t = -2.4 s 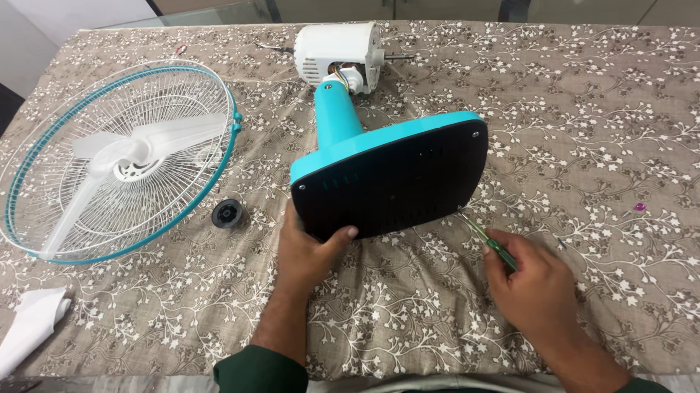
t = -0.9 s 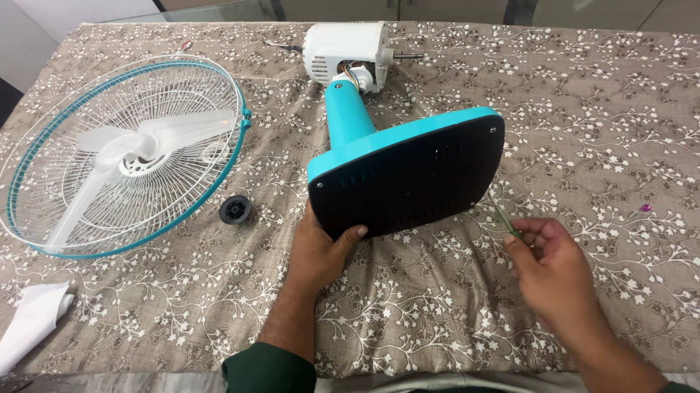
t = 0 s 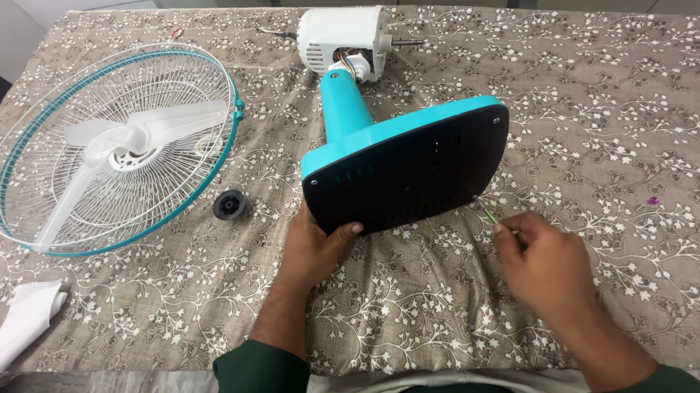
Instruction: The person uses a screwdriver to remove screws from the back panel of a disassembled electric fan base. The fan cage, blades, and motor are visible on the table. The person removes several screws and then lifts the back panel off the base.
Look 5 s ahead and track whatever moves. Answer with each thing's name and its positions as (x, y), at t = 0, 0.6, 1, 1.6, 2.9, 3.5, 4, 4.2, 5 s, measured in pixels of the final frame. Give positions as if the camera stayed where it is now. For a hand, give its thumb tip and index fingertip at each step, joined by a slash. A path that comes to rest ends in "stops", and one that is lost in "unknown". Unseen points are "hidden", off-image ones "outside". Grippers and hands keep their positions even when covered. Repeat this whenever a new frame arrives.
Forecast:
turquoise fan stand with white motor: (377, 136) (378, 139) (378, 139) (378, 137) (376, 143) (375, 142) (375, 142) (378, 141) (374, 155)
green-handled screwdriver: (502, 225) (504, 243) (502, 235) (504, 234) (504, 228) (509, 232) (504, 217) (503, 209) (499, 219)
left hand: (362, 226)/(338, 188) (365, 225)/(338, 189) (367, 226)/(340, 192) (371, 232)/(342, 194) (374, 234)/(354, 202) (375, 236)/(356, 209) (373, 236)/(358, 211) stops
right hand: (503, 233)/(506, 230) (513, 235)/(496, 234) (497, 242)/(504, 233) (499, 240)/(509, 234) (507, 216)/(496, 229) (499, 236)/(508, 223) (502, 225)/(504, 215) (508, 216)/(509, 214) (499, 224)/(498, 224)

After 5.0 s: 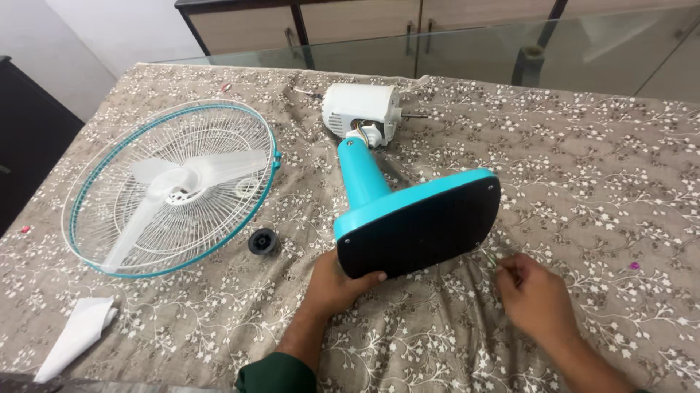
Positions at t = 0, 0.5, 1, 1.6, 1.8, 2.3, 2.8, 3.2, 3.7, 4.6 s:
turquoise fan stand with white motor: (388, 204) (390, 201) (389, 200) (389, 200) (388, 200) (392, 202) (391, 202) (388, 204) (415, 194) (479, 157)
green-handled screwdriver: (501, 267) (501, 262) (508, 274) (502, 266) (500, 267) (505, 259) (511, 276) (550, 226) (500, 258) (579, 174)
left hand: (382, 281)/(370, 252) (381, 279)/(374, 253) (384, 280)/(374, 250) (386, 284)/(378, 256) (386, 286)/(378, 258) (379, 288)/(375, 257) (376, 290)/(372, 257) (330, 197)/(337, 196) (398, 158)/(394, 170) (441, 150)/(446, 157)
right hand: (500, 272)/(500, 272) (503, 261)/(500, 266) (508, 262)/(498, 265) (501, 273)/(506, 266) (500, 273)/(506, 266) (510, 256)/(503, 261) (510, 257)/(490, 267) (523, 220)/(522, 233) (493, 226)/(480, 235) (571, 173)/(575, 169)

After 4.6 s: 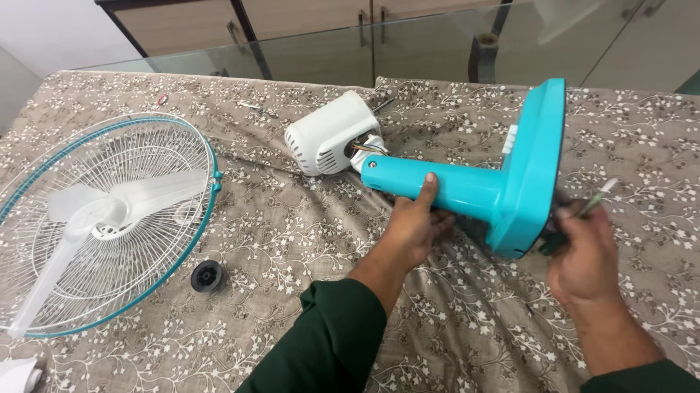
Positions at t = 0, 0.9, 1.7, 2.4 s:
turquoise fan stand with white motor: (470, 188) (467, 187) (451, 180) (445, 157)
green-handled screwdriver: (577, 216) (337, 288) hidden hidden
left hand: (430, 177)/(434, 181) (320, 248)/(337, 251) (210, 239)/(195, 226) (347, 133)/(314, 71)
right hand: (569, 214)/(574, 209) (379, 326)/(386, 285) (453, 169)/(422, 194) (487, 156)/(451, 171)

